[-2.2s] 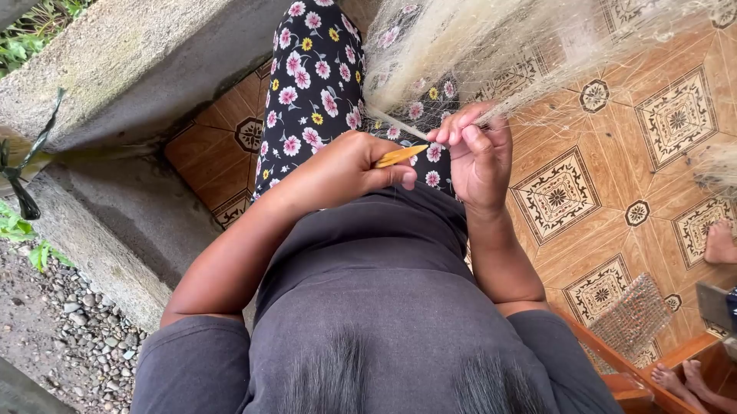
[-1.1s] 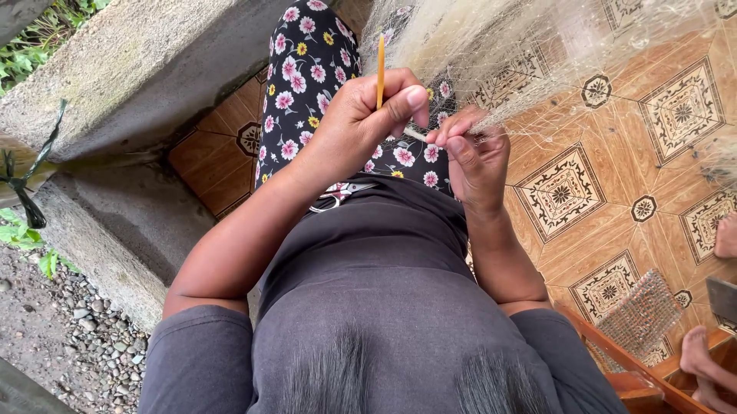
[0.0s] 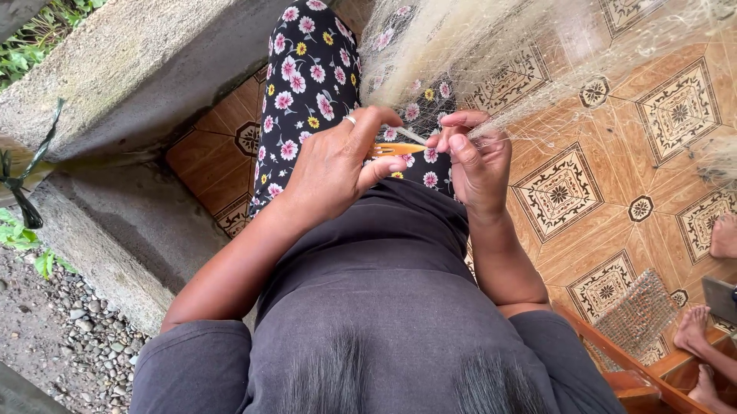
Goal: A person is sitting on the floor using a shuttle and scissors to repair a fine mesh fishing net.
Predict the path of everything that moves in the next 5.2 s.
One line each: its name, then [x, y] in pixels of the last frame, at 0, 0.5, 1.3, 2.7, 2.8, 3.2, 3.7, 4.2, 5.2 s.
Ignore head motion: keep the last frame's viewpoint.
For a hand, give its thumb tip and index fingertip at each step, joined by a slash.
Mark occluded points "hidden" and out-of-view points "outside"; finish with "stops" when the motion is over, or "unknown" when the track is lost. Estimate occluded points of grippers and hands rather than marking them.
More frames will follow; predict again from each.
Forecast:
yellow-orange netting shuttle: [380, 149] [374, 130] [370, 123] [423, 155] [432, 172] [469, 303] [385, 184] [387, 218] [395, 167]
fine white mesh fishing net: [484, 52] [483, 51] [488, 53] [484, 53] [485, 54] [486, 51] [491, 47] [497, 45] [483, 59]
left hand: [409, 163]/[397, 119] [396, 124]/[385, 127] [385, 103]/[392, 118] [442, 165]/[442, 163] [452, 186]/[452, 186] [470, 306]/[484, 284] [399, 195]/[396, 172] [425, 214]/[429, 219] [419, 161]/[417, 166]
right hand: [452, 137]/[445, 122] [455, 136]/[443, 125] [450, 137]/[438, 131] [435, 155]/[432, 174] [429, 155]/[424, 169] [441, 146]/[429, 148] [440, 146]/[428, 149] [439, 148]/[430, 150] [455, 141]/[453, 133]

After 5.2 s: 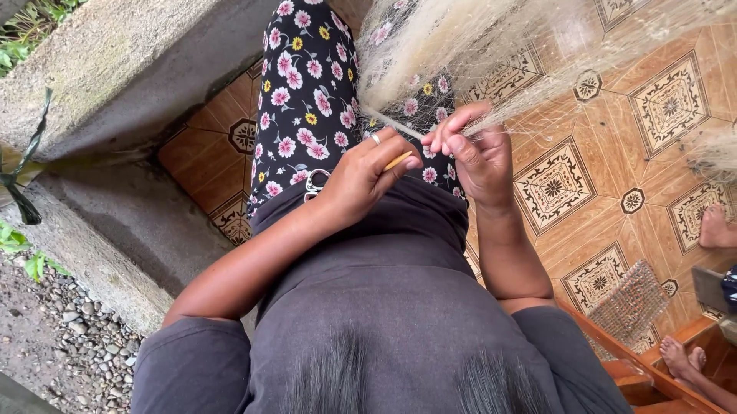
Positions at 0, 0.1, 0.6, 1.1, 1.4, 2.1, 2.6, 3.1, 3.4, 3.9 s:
yellow-orange netting shuttle: [391, 164] [393, 164] [399, 168] [404, 190] [399, 174] [395, 122] [344, 89] [312, 69] [349, 126] [353, 128]
left hand: [416, 158]/[415, 163] [417, 160]/[414, 163] [420, 166]/[416, 168] [431, 187]/[429, 187] [435, 168]/[439, 168] [446, 123]/[440, 130] [387, 90]/[400, 100] [308, 83]/[341, 56] [392, 110]/[384, 108] [393, 122]/[388, 122]
right hand: [452, 137]/[450, 128] [451, 136]/[451, 127] [448, 132]/[448, 119] [445, 128]/[441, 119] [438, 133]/[437, 127] [438, 141]/[443, 132] [437, 138]/[441, 135] [435, 142]/[439, 135] [434, 140]/[438, 135] [432, 142]/[434, 138]

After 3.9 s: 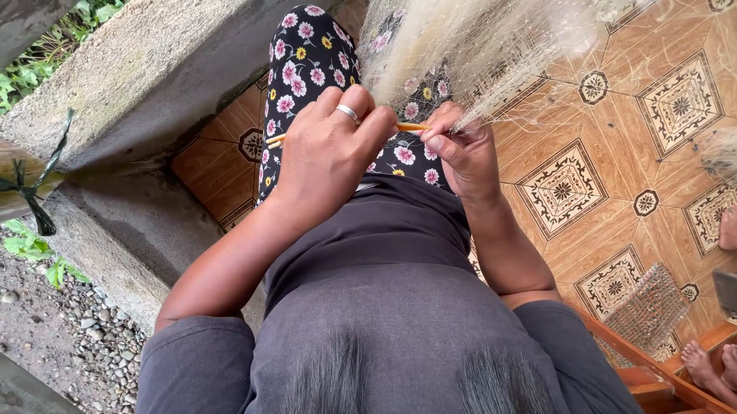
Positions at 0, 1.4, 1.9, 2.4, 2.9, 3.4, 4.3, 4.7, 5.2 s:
yellow-orange netting shuttle: [349, 128] [421, 150] [458, 236] [400, 205] [357, 127] [319, 126] [350, 168] [351, 169] [350, 175]
fine white mesh fishing net: [478, 52] [472, 49] [467, 49] [461, 55] stops
left hand: [387, 121]/[382, 122] [451, 179]/[463, 164] [485, 286]/[490, 273] [412, 218]/[412, 216] [409, 137]/[433, 132] [371, 133]/[380, 132] [383, 173]/[396, 167] [386, 164]/[404, 143] [379, 175]/[424, 162]
right hand: [429, 141]/[430, 138] [421, 152]/[426, 124] [420, 148]/[418, 150] [422, 147]/[423, 142] [423, 141]/[423, 139] [417, 143]/[418, 141] stops

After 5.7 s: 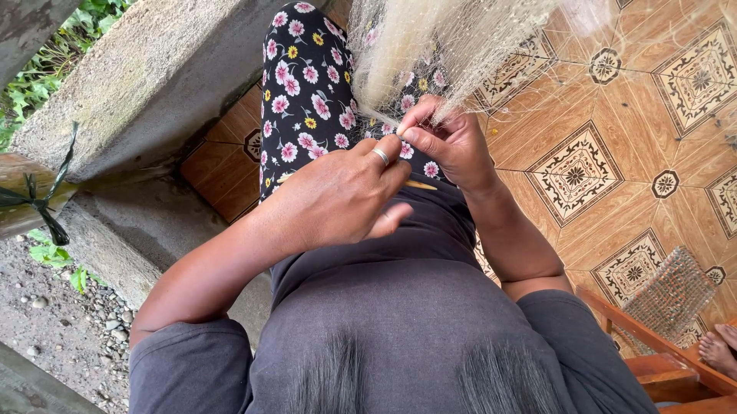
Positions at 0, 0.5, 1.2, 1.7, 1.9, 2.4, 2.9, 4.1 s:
yellow-orange netting shuttle: [357, 179] [405, 193] [361, 182] [362, 202] [369, 222] [351, 206] [350, 185] [359, 148]
fine white mesh fishing net: [444, 46] [446, 46] [447, 39] [452, 33] stops
left hand: [403, 205]/[394, 173] [411, 192]/[441, 182] [383, 190]/[382, 153] [375, 184]/[366, 185] [385, 201]/[383, 203] [368, 185]/[383, 169] [364, 168]/[360, 143] [382, 149]/[376, 152]

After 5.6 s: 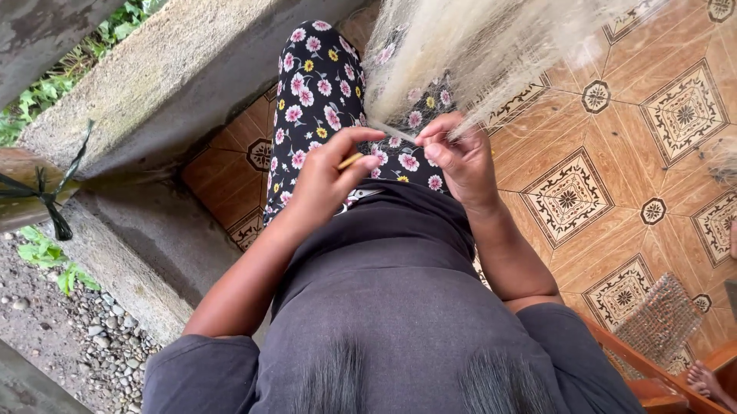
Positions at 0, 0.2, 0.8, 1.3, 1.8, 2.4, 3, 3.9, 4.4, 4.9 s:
yellow-orange netting shuttle: [348, 162] [367, 140] [375, 115] [378, 117] [360, 142] [369, 183] [378, 177] [346, 141] [360, 148] [357, 143]
left hand: [380, 163]/[383, 134] [401, 143]/[403, 110] [405, 120]/[403, 124] [409, 120]/[403, 126] [399, 148]/[393, 127] [401, 171]/[406, 172] [410, 163]/[417, 166] [350, 141]/[380, 114] [381, 143]/[414, 113] [384, 133]/[402, 136]
right hand: [427, 146]/[423, 136] [430, 149]/[423, 145] [447, 136]/[450, 125] [427, 145]/[435, 130] [422, 144]/[429, 139] [413, 160]/[416, 155] [408, 158]/[411, 150] [415, 155]/[417, 151] [410, 149]/[416, 144] [405, 153]/[411, 146]

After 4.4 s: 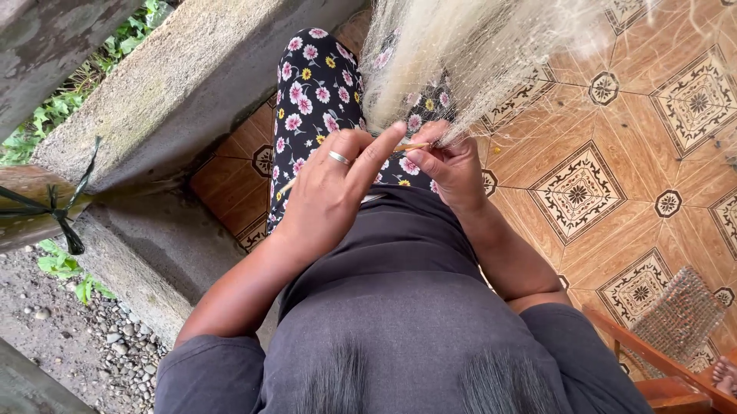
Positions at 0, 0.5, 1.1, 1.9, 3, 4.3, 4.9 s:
yellow-orange netting shuttle: [351, 159] [348, 154] [379, 171] [427, 259] [322, 172] [338, 158] [349, 144]
left hand: [372, 153]/[403, 122] [374, 143]/[392, 145] [415, 166]/[416, 175] [442, 276]/[447, 268] [357, 166]/[371, 160] [376, 155]/[372, 157] [378, 150]/[373, 155]
right hand: [406, 155]/[412, 149] [402, 159]/[408, 152] [408, 175]/[408, 151] [411, 166]/[412, 164] [410, 163]/[408, 163] [409, 163]/[407, 156] [415, 165]/[405, 152]

